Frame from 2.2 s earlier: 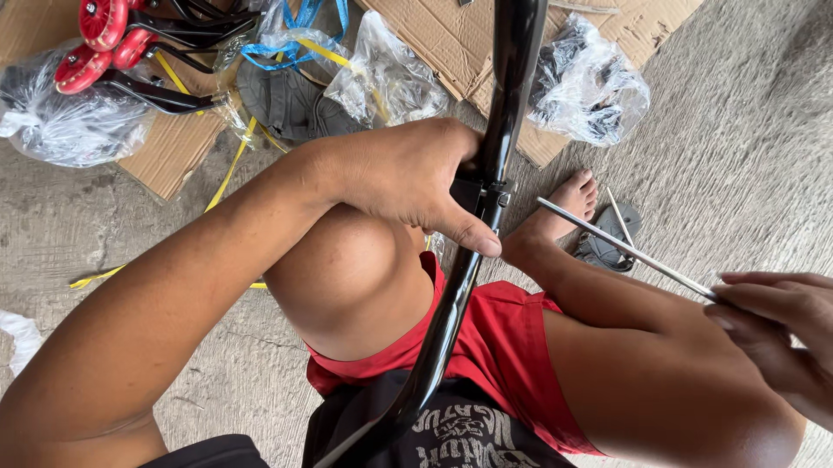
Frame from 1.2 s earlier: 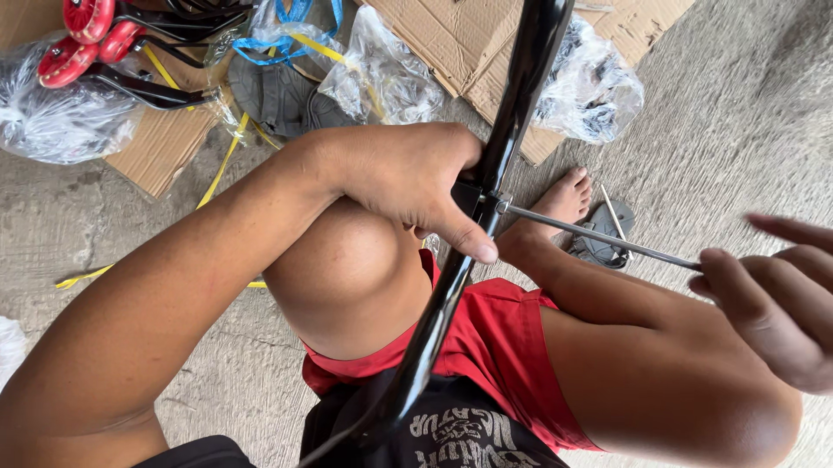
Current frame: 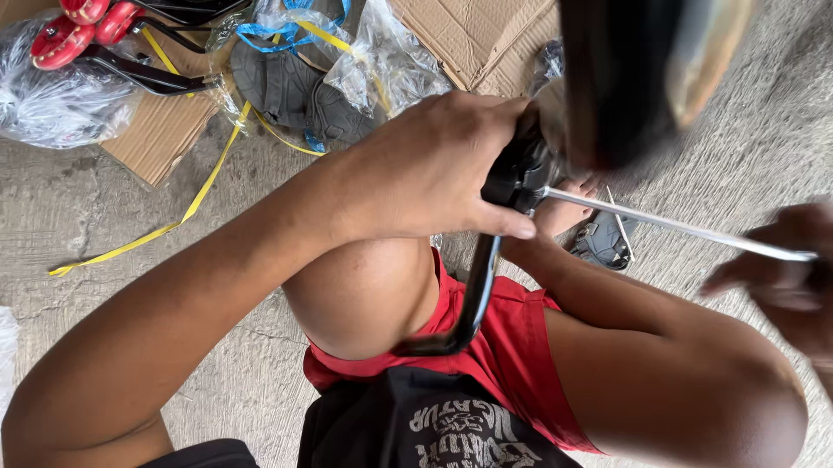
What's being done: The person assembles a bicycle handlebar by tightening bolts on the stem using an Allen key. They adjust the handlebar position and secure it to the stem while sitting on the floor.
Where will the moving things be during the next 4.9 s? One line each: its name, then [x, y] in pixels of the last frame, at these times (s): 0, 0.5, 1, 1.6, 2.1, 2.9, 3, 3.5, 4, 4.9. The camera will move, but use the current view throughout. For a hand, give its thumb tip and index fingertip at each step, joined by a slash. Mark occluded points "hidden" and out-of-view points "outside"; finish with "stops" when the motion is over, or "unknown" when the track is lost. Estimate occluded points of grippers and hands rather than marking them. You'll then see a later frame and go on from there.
black handlebar with stem clamp: [523, 175] [518, 206] [520, 182] [512, 209] [516, 212] [524, 220] [531, 230] [546, 269] [542, 202] [515, 223]
long silver Allen key: [679, 225] [670, 266] [663, 207] [661, 276] [671, 270] [684, 279] [635, 229] [635, 217] [636, 202] [616, 237]
left hand: [523, 241]/[521, 157] [517, 269]/[501, 209] [528, 244]/[511, 172] [510, 276]/[483, 223] [510, 287]/[488, 223] [507, 278]/[537, 219] [512, 287]/[542, 222] [559, 319]/[556, 270] [568, 164]/[559, 183] [575, 169]/[533, 201]
right hand: [736, 257]/[730, 261] [792, 305]/[781, 301] [794, 226]/[752, 278] [790, 332]/[759, 346] [756, 313]/[734, 323] [644, 285]/[634, 274] [624, 286]/[606, 272] [622, 197]/[601, 173] [657, 219]/[659, 197] [571, 259]/[582, 224]

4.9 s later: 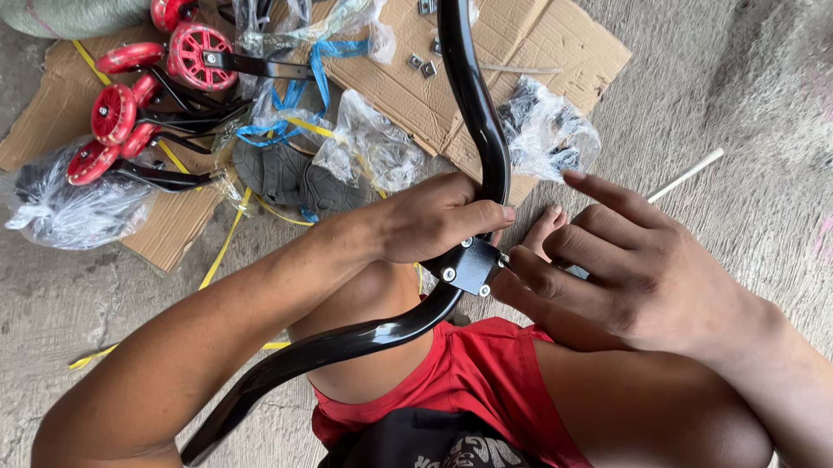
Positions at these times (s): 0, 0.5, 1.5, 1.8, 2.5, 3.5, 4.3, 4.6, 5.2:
black handlebar with stem clamp: [474, 265] [473, 210] [511, 239] [413, 145] [498, 223] [422, 181] [446, 190] [443, 187] [442, 200]
long silver Allen key: [547, 265] [519, 196] [589, 158] [513, 138] [554, 135] [460, 278] [464, 251] [468, 245] [520, 163]
left hand: [511, 215]/[488, 245] [482, 154]/[454, 195] [525, 181]/[484, 220] [391, 92]/[402, 142] [508, 158]/[495, 202] [414, 112]/[424, 165] [447, 124]/[446, 173] [444, 121]/[442, 174] [453, 135]/[453, 184]
right hand: [517, 289]/[517, 259] [528, 217]/[527, 206] [615, 28]/[596, 34] [574, 176]/[565, 176] outside/[565, 18] [447, 270]/[457, 237] [452, 266]/[441, 253] [454, 262]/[439, 248] [552, 188]/[532, 163]

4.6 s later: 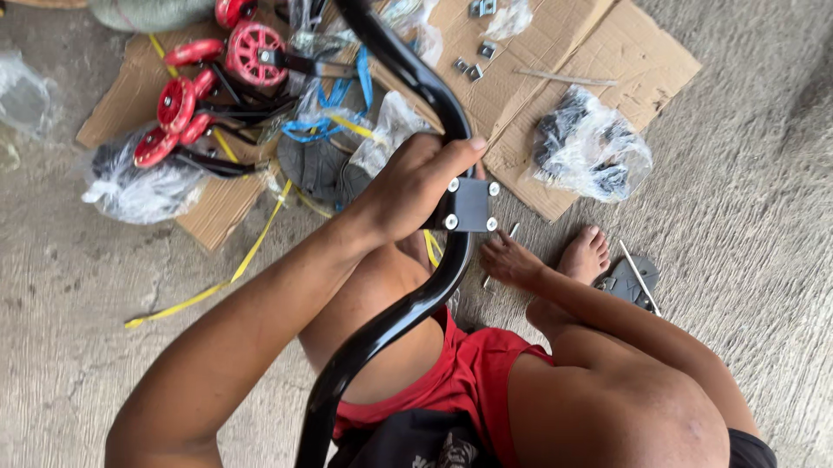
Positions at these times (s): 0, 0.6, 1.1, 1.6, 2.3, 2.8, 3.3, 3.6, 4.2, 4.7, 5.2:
black handlebar with stem clamp: [470, 205] [467, 220] [479, 237] [483, 246] [490, 262] [499, 275] [498, 198] [491, 189] [517, 212] [572, 304] [522, 245]
long silver Allen key: [500, 255] [558, 181] [586, 241] [595, 247] [607, 239] [610, 241] [594, 186] [593, 232] [583, 284] [459, 290] [397, 162]
left hand: [476, 140]/[471, 191] [482, 156]/[480, 203] [505, 174]/[505, 225] [507, 183]/[514, 231] [524, 203]/[516, 249] [540, 221]/[509, 254] [513, 133]/[483, 186] [501, 125]/[485, 176] [537, 155]/[513, 196] [625, 261]/[612, 243] [526, 166]/[514, 204]
right hand: [483, 271]/[469, 255] [590, 211]/[571, 183] [619, 232]/[604, 218] [630, 237]/[612, 222] [647, 231]/[601, 221] [646, 231]/[601, 226] [624, 213]/[611, 181] [591, 327]/[603, 299] outside/[588, 395] [429, 229]/[490, 198] [622, 82]/[639, 85]

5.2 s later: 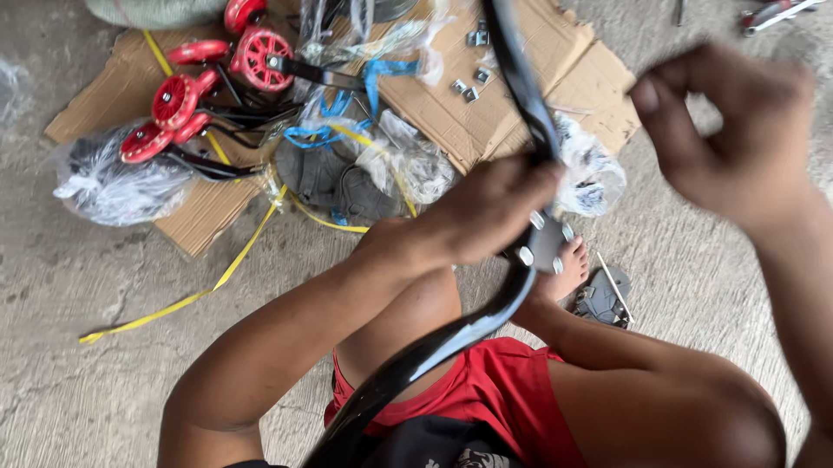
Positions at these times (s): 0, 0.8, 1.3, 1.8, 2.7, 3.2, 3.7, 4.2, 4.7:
black handlebar with stem clamp: [545, 242] [404, 193] [409, 201] [448, 186] [511, 216] [524, 237] [512, 185] [508, 164] [539, 190]
long silver Allen key: [417, 168] [365, 122] [379, 101] [550, 220] [616, 256] [599, 256] [590, 208] [595, 208] [591, 268]
left hand: [554, 169]/[535, 205] [376, 127]/[394, 150] [389, 128]/[409, 163] [439, 108]/[460, 152] [527, 137]/[536, 187] [554, 165]/[544, 212] [522, 117]/[511, 160] [514, 98]/[507, 142] [546, 126]/[537, 165]
right hand: [640, 100]/[650, 104] [378, 137]/[380, 126] [389, 112]/[395, 108] [601, 210]/[577, 187] [659, 250]/[645, 234] [652, 262]/[631, 237] [629, 226]/[626, 216] [645, 292]/[641, 264] [533, 343]/[536, 331]

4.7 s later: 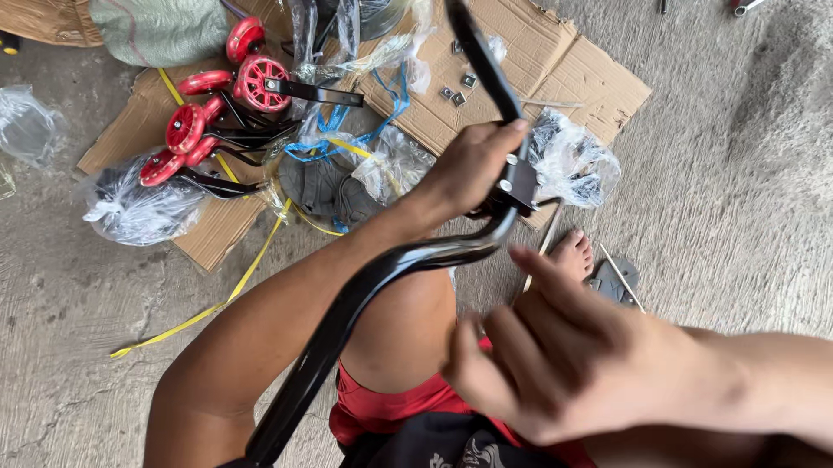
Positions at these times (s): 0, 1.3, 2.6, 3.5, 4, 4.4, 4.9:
black handlebar with stem clamp: [518, 185] [485, 196] [441, 84] [398, 137] [419, 177] [447, 169] [453, 174]
long silver Allen key: [544, 247] [584, 191] [490, 160] [541, 201] [550, 205] [556, 207] [611, 197]
left hand: [517, 123]/[515, 161] [498, 142]/[506, 164] [395, 15]/[406, 42] [391, 97]/[410, 116] [424, 136]/[422, 137] [454, 131]/[441, 137] [446, 102]/[456, 126]
right hand: [489, 321]/[487, 308] [668, 131]/[664, 156] [493, 219]/[475, 259] [559, 180]/[567, 165] [548, 215]/[536, 199] [555, 218]/[551, 214] [621, 215]/[624, 205]

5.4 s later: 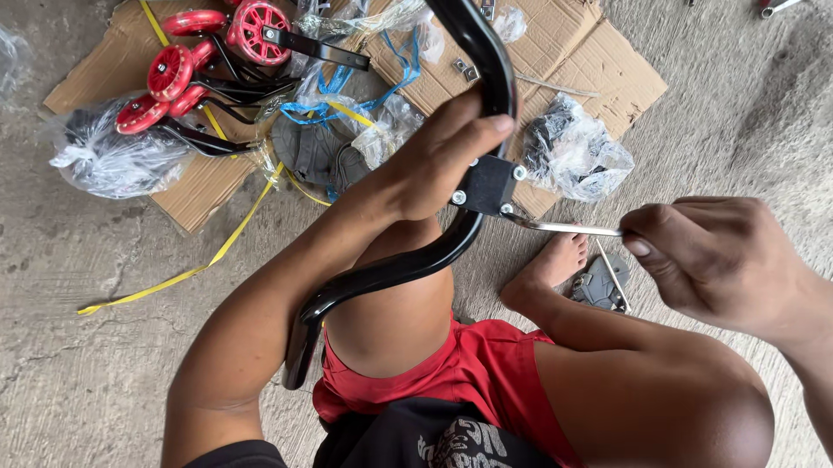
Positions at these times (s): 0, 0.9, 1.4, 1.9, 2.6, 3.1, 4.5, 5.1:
black handlebar with stem clamp: [488, 185] [510, 260] [494, 214] [449, 145] [488, 185] [514, 262] [529, 215] [551, 244]
long silver Allen key: [575, 229] [591, 301] [566, 253] [504, 214] [526, 328] [622, 288] [541, 282] [558, 334]
left hand: [506, 123]/[498, 137] [537, 224]/[538, 213] [519, 170]/[503, 159] [432, 94]/[438, 70] [476, 132]/[486, 106] [524, 215]/[550, 186] [541, 169]/[539, 115] [567, 210]/[563, 177]
right hand: [634, 244]/[635, 232] [653, 290]/[664, 267] [603, 251]/[618, 248] [512, 249]/[493, 283] [603, 371]/[579, 341] [671, 295]/[694, 296] [533, 293]/[484, 340] [551, 383]/[525, 372]

